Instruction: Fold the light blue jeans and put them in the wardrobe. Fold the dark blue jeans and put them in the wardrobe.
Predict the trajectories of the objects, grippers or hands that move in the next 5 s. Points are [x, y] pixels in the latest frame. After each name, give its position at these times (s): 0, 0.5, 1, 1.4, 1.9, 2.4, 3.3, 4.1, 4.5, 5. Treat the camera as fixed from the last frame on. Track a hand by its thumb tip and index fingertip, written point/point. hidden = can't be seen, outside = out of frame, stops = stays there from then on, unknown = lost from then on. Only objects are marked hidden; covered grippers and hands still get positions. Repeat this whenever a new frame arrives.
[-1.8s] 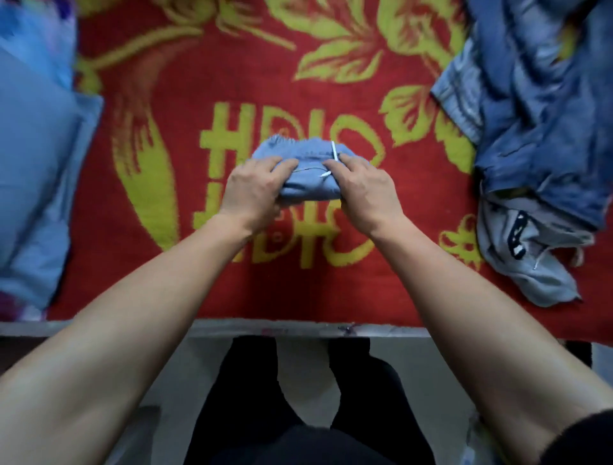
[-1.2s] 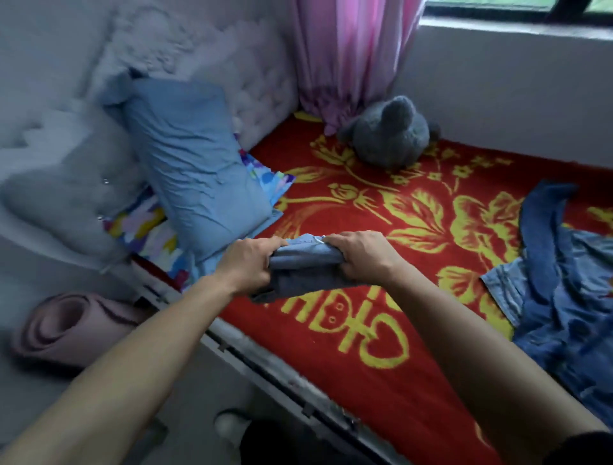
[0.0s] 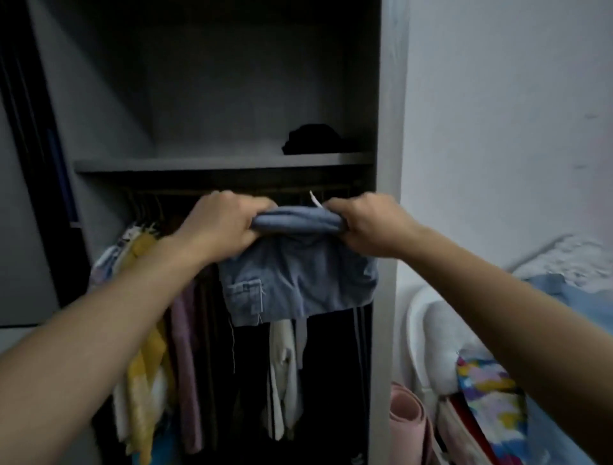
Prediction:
light blue drawstring jeans: [299, 264] [252, 99] [239, 104] [229, 119] [218, 137] [221, 139] [211, 135] [211, 135] hidden hidden
left hand: [268, 228]/[280, 211] [222, 48]/[227, 27] [209, 60]/[213, 44] [213, 102]/[211, 93] [202, 151]/[218, 142] [204, 154]/[224, 141] [217, 107]/[217, 101] [257, 137]/[251, 116] [490, 269]/[484, 229] outside
right hand: [337, 228]/[328, 214] [285, 58]/[276, 40] [261, 70]/[257, 59] [253, 104]/[252, 94] [258, 145]/[244, 139] [256, 150]/[241, 138] [265, 118]/[272, 109] [313, 150]/[322, 129] outside unknown

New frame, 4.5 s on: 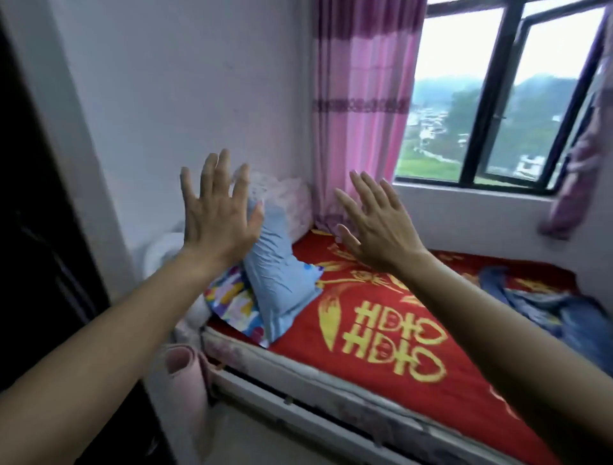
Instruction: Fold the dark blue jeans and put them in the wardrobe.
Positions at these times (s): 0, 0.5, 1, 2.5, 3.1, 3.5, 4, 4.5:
dark blue jeans: [570, 321] [570, 321] [570, 321] [570, 321] [609, 325] [602, 333] outside [610, 254]
left hand: [260, 202]/[242, 168] [450, 255]/[443, 229] [538, 277]/[537, 253] [553, 387]/[546, 380] [534, 376]/[538, 370] [524, 384]/[524, 377] [523, 335]/[527, 336] [512, 251]/[520, 245]
right hand: [340, 226]/[341, 188] [588, 287]/[595, 257] outside outside outside outside outside outside

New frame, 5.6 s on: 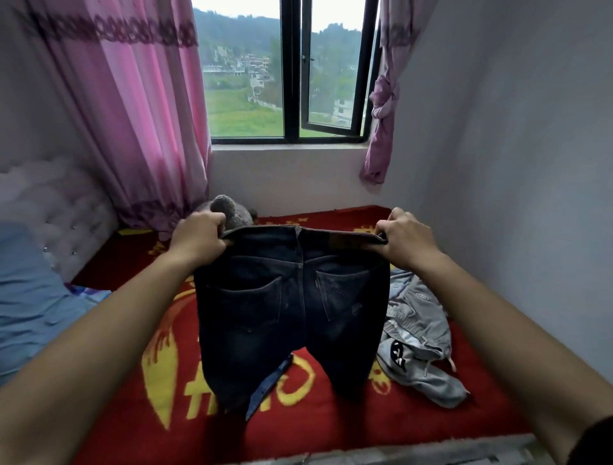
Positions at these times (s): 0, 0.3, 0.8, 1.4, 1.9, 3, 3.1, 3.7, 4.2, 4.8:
dark blue jeans: [297, 307] [297, 339] [302, 368] [301, 366] [294, 342] [281, 176] [281, 166] [284, 270] [284, 318] [285, 357]
left hand: [231, 245]/[217, 238] [231, 294]/[242, 277] [239, 316]/[269, 321] [239, 308]/[248, 303] [241, 285]/[238, 275] [221, 103]/[226, 93] [225, 93]/[228, 78] [248, 285]/[253, 282] [246, 394]/[250, 389] outside/[262, 461]
right hand: [362, 246]/[376, 236] [367, 282]/[364, 270] [370, 320]/[356, 323] [346, 306]/[347, 296] [344, 278]/[353, 273] [331, 97]/[326, 90] [335, 87]/[330, 78] [333, 266]/[326, 266] [344, 372]/[339, 367] [354, 446]/[347, 442]

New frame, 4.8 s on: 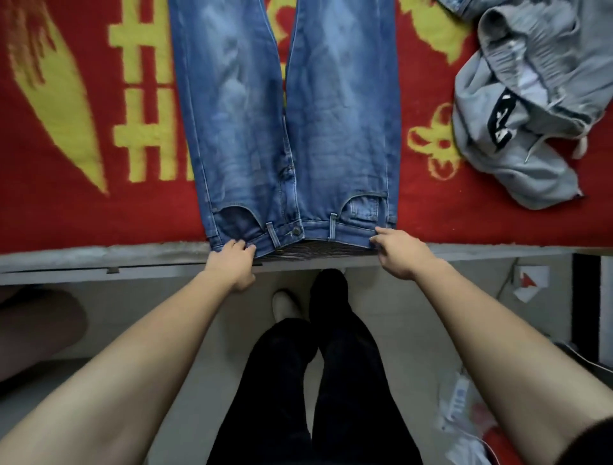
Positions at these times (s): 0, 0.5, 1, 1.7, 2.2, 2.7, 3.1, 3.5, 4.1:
dark blue jeans: [287, 101] [291, 125] [290, 128] [283, 126] [293, 106] [252, 92] [254, 104] [246, 92] [242, 75]
left hand: [248, 269]/[250, 244] [287, 238]/[289, 227] [300, 244]/[293, 241] [402, 218]/[368, 205] [345, 212]/[340, 202] [211, 227]/[211, 221] [216, 229]/[209, 229] [207, 100]/[199, 105] [200, 71]/[196, 72]
right hand: [382, 249]/[371, 237] [381, 238]/[378, 228] [369, 224]/[373, 230] [394, 122]/[393, 120] [363, 101]/[355, 90] [197, 125]/[205, 95] [201, 137]/[204, 110] [227, 44]/[229, 36] outside

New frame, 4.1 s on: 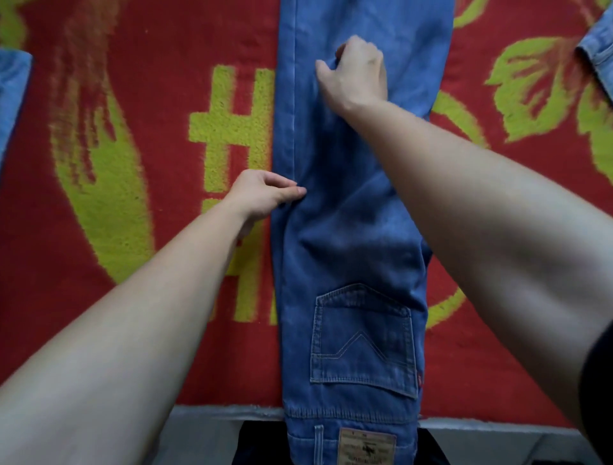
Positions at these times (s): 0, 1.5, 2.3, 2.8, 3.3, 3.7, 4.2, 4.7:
dark blue jeans: [352, 192] [356, 61] [351, 62] [351, 69] [349, 58] [348, 41] [354, 82] [345, 132]
left hand: [307, 194]/[298, 191] [317, 82]/outside [320, 65]/outside [319, 59]/outside [320, 61]/outside [316, 55]/outside [318, 57]/outside [314, 61]/outside
right hand: [324, 61]/[340, 63] outside outside outside outside outside outside outside

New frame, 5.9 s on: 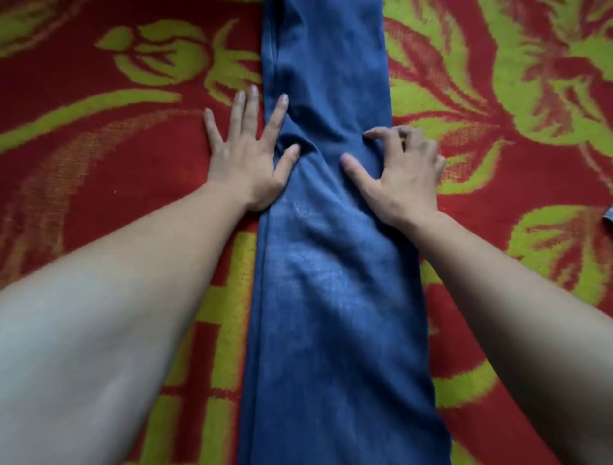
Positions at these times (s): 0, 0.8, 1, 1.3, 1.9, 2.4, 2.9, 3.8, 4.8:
dark blue jeans: [340, 259] [338, 298] [337, 307] [336, 321] [332, 316] [338, 324] [338, 324] [338, 317] [330, 388]

